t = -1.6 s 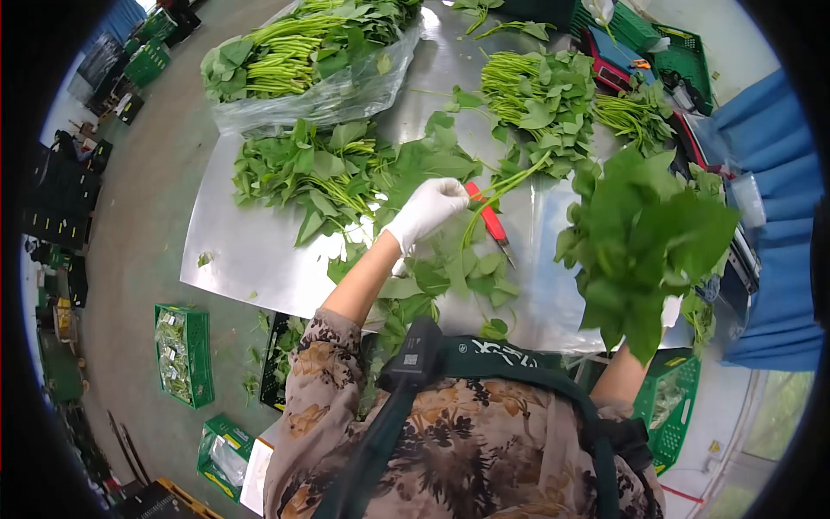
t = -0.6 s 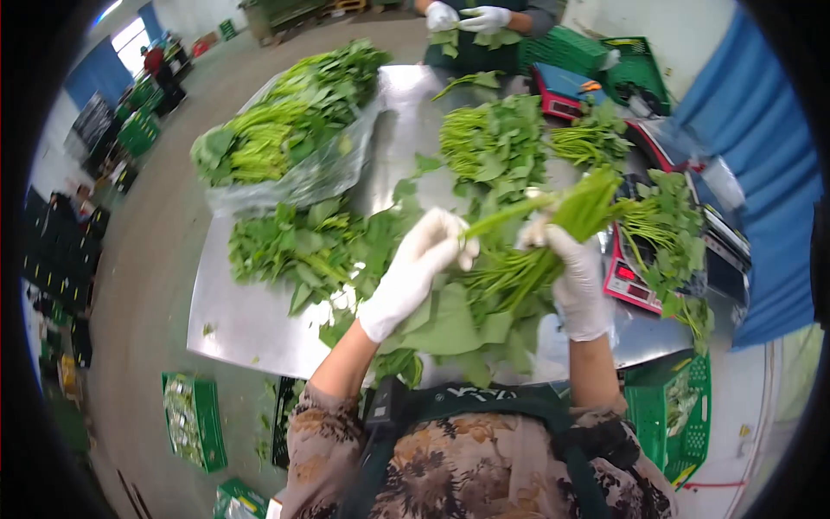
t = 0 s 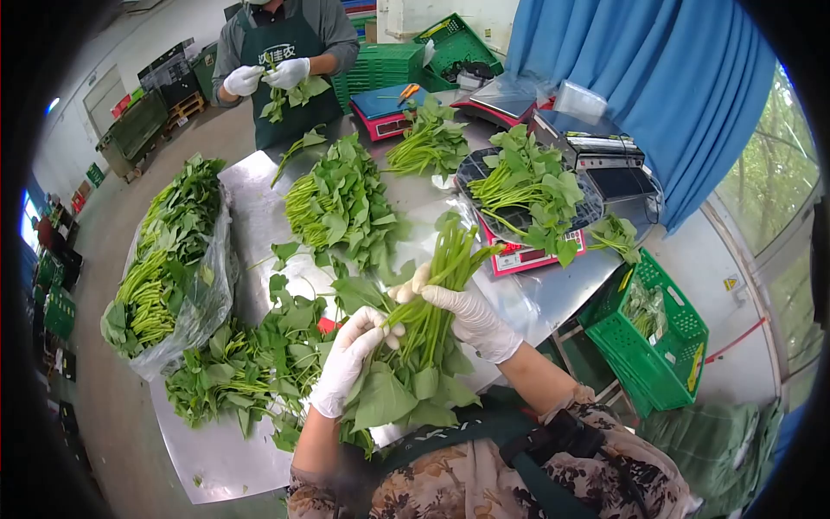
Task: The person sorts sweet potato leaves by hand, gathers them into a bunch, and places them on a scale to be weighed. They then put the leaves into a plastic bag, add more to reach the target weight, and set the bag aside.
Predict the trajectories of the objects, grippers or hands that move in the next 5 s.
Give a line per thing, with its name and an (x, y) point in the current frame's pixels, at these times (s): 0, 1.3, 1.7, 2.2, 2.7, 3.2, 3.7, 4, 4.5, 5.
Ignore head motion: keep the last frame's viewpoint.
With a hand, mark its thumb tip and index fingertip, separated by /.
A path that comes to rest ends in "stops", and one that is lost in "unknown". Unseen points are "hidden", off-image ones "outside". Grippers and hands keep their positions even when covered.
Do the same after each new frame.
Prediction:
bunch of sweet potato leaves: (425, 331) (566, 104) (539, 121) (545, 134) (514, 159) (526, 162) (531, 161) (521, 180) (523, 176) (527, 170)
left hand: (381, 327)/(387, 329) (538, 227)/(529, 224) (534, 214)/(533, 209) (535, 210)/(534, 201) (535, 211)/(534, 204) (541, 216)/(535, 205) (534, 218)/(536, 217) (501, 189)/(497, 192) (491, 206)/(486, 205) (490, 191)/(484, 185)
right hand: (425, 288)/(419, 281) (550, 119)/(544, 106) (523, 142)/(519, 132) (541, 156)/(529, 141) (505, 184)/(495, 170) (506, 187)/(495, 165) (532, 168)/(519, 152) (540, 174)/(524, 157) (528, 167)/(517, 153) (528, 164)/(523, 156)

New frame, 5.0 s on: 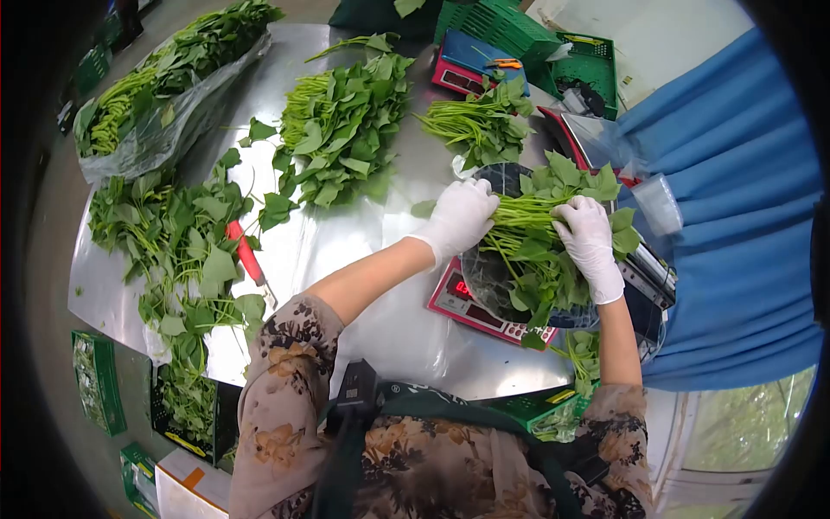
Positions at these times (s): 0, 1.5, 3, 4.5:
bunch of sweet potato leaves: (551, 231) (579, 242) (568, 239) (549, 224)
left hand: (490, 220)/(489, 208) (561, 204)/(564, 217) (557, 206)/(559, 188) (536, 169)/(533, 173)
right hand: (559, 225)/(560, 213) (626, 233)/(633, 221) (628, 178)/(629, 181) (574, 225)/(580, 199)

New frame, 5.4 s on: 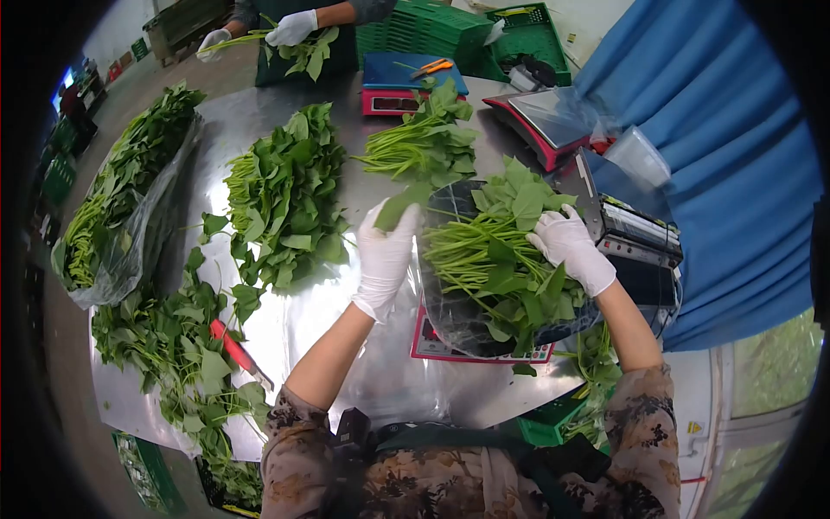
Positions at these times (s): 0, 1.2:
bunch of sweet potato leaves: (508, 253) (481, 299)
left hand: (416, 209)/(415, 200) (423, 368)/(425, 349)
right hand: (531, 238)/(543, 231) (470, 282)/(468, 203)

